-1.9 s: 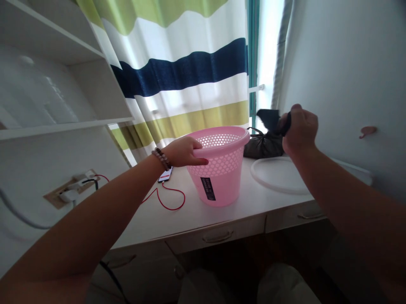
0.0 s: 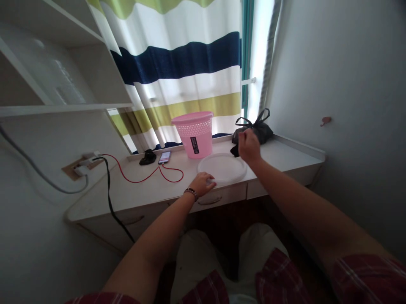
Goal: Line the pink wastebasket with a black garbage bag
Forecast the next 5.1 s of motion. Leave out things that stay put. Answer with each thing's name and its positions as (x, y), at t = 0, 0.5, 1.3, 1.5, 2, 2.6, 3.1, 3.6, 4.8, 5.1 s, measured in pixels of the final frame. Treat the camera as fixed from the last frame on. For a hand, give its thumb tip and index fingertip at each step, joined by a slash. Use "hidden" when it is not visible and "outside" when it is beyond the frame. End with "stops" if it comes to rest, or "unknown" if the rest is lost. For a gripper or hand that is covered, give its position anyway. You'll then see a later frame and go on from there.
black wiping cloth: (236, 150) (223, 177) (226, 179) (225, 179) (229, 175) (227, 175) (216, 180) (217, 183) (212, 180) (224, 177)
left hand: (215, 184)/(215, 180) (215, 184)/(214, 181) (225, 194)/(220, 185) (222, 194)/(216, 186) (218, 189)/(211, 183) (210, 188)/(203, 183) (207, 178)/(205, 175) (203, 178)/(205, 174) (208, 175)/(207, 180) (208, 174)/(206, 180)
right hand: (243, 134)/(242, 138) (221, 183)/(222, 182) (223, 181)/(225, 184) (225, 182)/(227, 184) (228, 175)/(230, 179) (226, 177)/(228, 179) (215, 178)/(219, 181) (215, 188)/(217, 184) (209, 182)/(217, 181) (223, 177)/(227, 177)

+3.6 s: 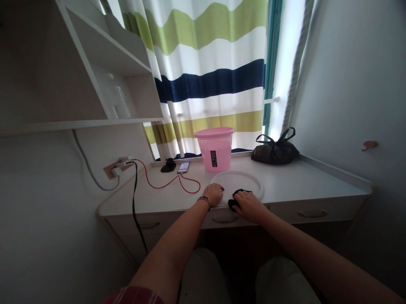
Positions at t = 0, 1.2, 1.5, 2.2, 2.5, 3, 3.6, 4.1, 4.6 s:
black wiping cloth: (236, 200) (231, 196) (244, 195) (239, 195) (234, 195) (234, 195) (237, 193) stops
left hand: (220, 193)/(223, 189) (227, 191)/(225, 196) (227, 190)/(224, 195) (230, 194)/(228, 192) (228, 193)/(230, 190) stops
right hand: (234, 206)/(236, 202) (228, 199)/(236, 198) (242, 195)/(247, 196) (240, 187)/(244, 193) (235, 188)/(239, 193) (235, 191)/(239, 196) (241, 195)/(243, 197) stops

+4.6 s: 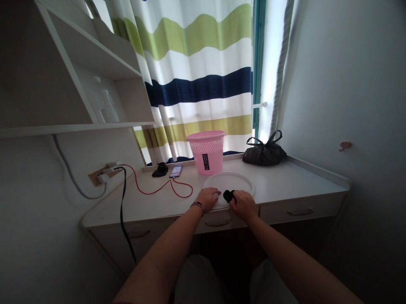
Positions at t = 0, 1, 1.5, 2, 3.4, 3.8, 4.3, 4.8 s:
black wiping cloth: (228, 196) (242, 192) (243, 197) (250, 184) (236, 213) (254, 202) (239, 214) (232, 208)
right hand: (234, 199)/(235, 200) (247, 194)/(248, 196) (255, 205)/(250, 205) (261, 194)/(251, 191) (236, 210)/(233, 204) (256, 204)/(249, 200) (238, 209)/(236, 204) (231, 206)/(231, 202)

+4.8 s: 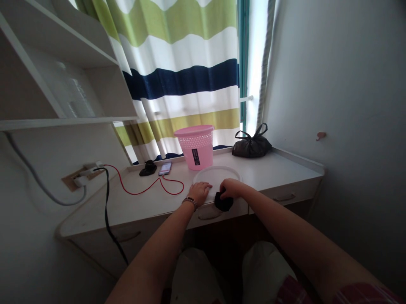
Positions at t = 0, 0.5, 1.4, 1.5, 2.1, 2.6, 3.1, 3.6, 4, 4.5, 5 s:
black wiping cloth: (223, 201) (214, 195) (215, 196) (216, 196) (216, 196) (215, 197) (217, 198) (220, 192) stops
left hand: (209, 188)/(212, 187) (209, 189)/(212, 187) (208, 190)/(211, 188) (208, 190)/(211, 187) (208, 189)/(211, 187) (208, 189)/(212, 187) (208, 190)/(212, 187) (207, 190)/(211, 187) (213, 195)/(212, 188) (212, 207)/(213, 190) (227, 206)/(216, 191)
right hand: (222, 199)/(222, 195) (220, 191)/(222, 193) (223, 195)/(223, 195) (224, 195)/(223, 195) (223, 195)/(223, 195) (224, 195)/(224, 195) (224, 195)/(224, 195) (226, 189)/(228, 192) stops

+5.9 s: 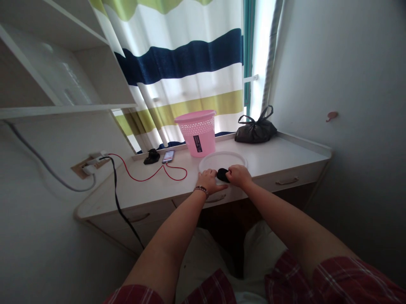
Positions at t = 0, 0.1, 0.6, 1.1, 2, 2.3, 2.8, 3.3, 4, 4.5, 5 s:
black wiping cloth: (223, 175) (222, 175) (223, 175) (223, 175) (224, 176) (229, 175) (222, 177) (232, 175) (224, 177) stops
left hand: (228, 188)/(217, 175) (228, 188)/(217, 175) (228, 188)/(217, 175) (228, 188)/(217, 175) (224, 180)/(216, 178) (222, 177)/(215, 178) (223, 184)/(218, 180) (225, 182)/(216, 180) stops

